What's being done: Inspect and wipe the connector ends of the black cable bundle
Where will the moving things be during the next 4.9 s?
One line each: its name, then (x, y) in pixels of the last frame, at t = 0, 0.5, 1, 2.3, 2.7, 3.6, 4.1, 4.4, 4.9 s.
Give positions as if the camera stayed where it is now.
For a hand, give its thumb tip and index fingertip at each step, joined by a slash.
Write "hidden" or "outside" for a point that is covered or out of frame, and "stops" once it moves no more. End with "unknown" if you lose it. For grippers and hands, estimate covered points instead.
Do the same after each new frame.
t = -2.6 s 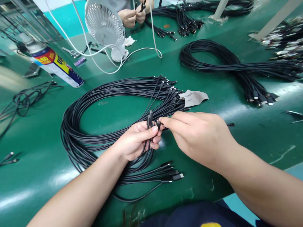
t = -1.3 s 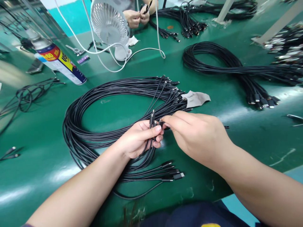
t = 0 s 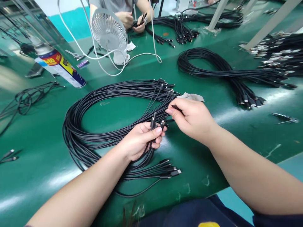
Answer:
small bunch of black cables with connectors: (155, 129) (151, 127) (152, 127) (150, 125) (150, 125) (150, 124) (152, 126) stops
thin black tweezers: (178, 110) (181, 116) (172, 116) (210, 127) (213, 126) (216, 124) (174, 119) (174, 119) (177, 116)
left hand: (165, 129)/(166, 131) (167, 132)/(159, 129) (169, 131)/(163, 130) (167, 130)/(159, 127) (167, 130)/(158, 127) (165, 128)/(159, 126) (168, 128)/(162, 129) stops
right hand: (168, 110)/(169, 116) (163, 115)/(164, 119) (160, 118)/(163, 124) (165, 122)/(159, 120) (167, 123)/(159, 121) (168, 122)/(159, 120) (161, 118)/(157, 123) (162, 120)/(161, 125) (164, 116)/(163, 121)

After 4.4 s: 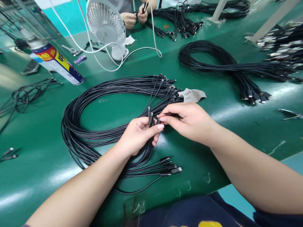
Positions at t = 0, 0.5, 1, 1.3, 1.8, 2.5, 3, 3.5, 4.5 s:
small bunch of black cables with connectors: (152, 124) (153, 124) (153, 124) (153, 123) (152, 125) (153, 125) (153, 123) (147, 116) (151, 121)
thin black tweezers: (174, 115) (178, 112) (182, 105) (190, 103) (180, 115) (179, 116) (181, 106) (213, 96) (175, 114)
left hand: (168, 126)/(162, 128) (168, 126)/(162, 127) (170, 129)/(163, 127) (167, 126)/(164, 126) (163, 125)/(168, 130) (167, 127)/(167, 134) (161, 124)/(165, 128) (157, 114)/(159, 119) (163, 124)/(160, 129)
right hand: (162, 117)/(161, 122) (165, 113)/(164, 118) (170, 105)/(169, 110) (171, 101)/(176, 111) (162, 115)/(160, 120) (161, 119)/(161, 125) (165, 110)/(164, 109) (199, 75)/(202, 85) (158, 121)/(160, 120)

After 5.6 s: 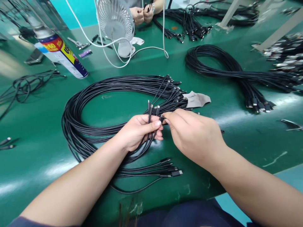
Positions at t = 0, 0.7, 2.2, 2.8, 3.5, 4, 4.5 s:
thin black tweezers: (222, 132) (227, 130) (226, 129) (227, 128) (227, 130) (205, 120) (186, 112)
left hand: (165, 124)/(161, 126) (166, 124)/(162, 127) (167, 125)/(162, 126) (167, 124)/(162, 126) (167, 125)/(162, 127) (170, 130)/(166, 133) (168, 126)/(165, 128)
right hand: (172, 121)/(165, 118) (175, 120)/(164, 114) (175, 121)/(166, 118) (177, 121)/(165, 116) (176, 121)/(167, 118) (165, 120)/(169, 128) (174, 113)/(171, 117)

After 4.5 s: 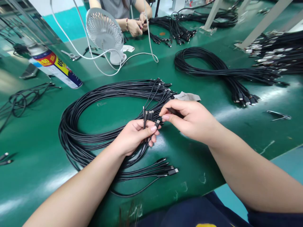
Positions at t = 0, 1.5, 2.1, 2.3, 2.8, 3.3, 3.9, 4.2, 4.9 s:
thin black tweezers: (176, 113) hidden hidden (180, 115) (172, 120) (171, 114) (170, 115) (171, 117) (173, 121)
left hand: (161, 128)/(159, 130) (157, 128)/(160, 131) (148, 121)/(155, 124) (156, 127)/(164, 130) (167, 133)/(164, 137) (159, 124)/(166, 131) (159, 122)/(163, 133) (156, 121)/(160, 132) (155, 123)/(161, 133)
right hand: (166, 115)/(163, 118) (166, 126)/(158, 126) (173, 107)/(167, 110) (164, 114)/(169, 117) (157, 121)/(159, 125) (155, 118)/(162, 124) (158, 116)/(162, 126) (162, 113)/(159, 115) (164, 120)/(157, 121)

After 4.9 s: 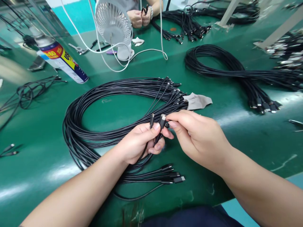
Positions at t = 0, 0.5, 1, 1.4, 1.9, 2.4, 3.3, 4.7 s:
thin black tweezers: (184, 125) (186, 130) (183, 122) (195, 124) (211, 127) (230, 131) (234, 130) (238, 130)
left hand: (164, 125)/(169, 137) (163, 125)/(167, 138) (168, 132)/(174, 143) (163, 126)/(167, 135) (166, 123)/(171, 132) (167, 125)/(171, 135) (166, 124)/(170, 133) (163, 125)/(170, 130)
right hand: (173, 123)/(165, 123) (172, 124)/(165, 125) (166, 125)/(171, 132) (172, 121)/(168, 126) (174, 122)/(167, 124) (175, 123)/(166, 123) (177, 123)/(166, 120) (177, 123)/(166, 118)

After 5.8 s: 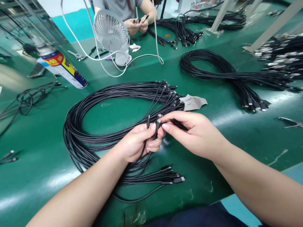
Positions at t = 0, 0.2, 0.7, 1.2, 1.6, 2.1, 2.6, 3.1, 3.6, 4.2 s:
thin black tweezers: (179, 125) (181, 124) (182, 124) (186, 121) stops
left hand: (161, 126)/(161, 136) (162, 126)/(162, 137) (162, 126)/(163, 137) (161, 126)/(163, 137) (162, 128)/(163, 140) (164, 127)/(165, 141) (165, 129)/(165, 141) (167, 128)/(166, 139) stops
right hand: (164, 126)/(158, 125) (165, 124)/(161, 129) (167, 124)/(164, 130) (170, 121)/(167, 126) (168, 123)/(165, 126) (167, 123)/(167, 127) (168, 124)/(168, 129) stops

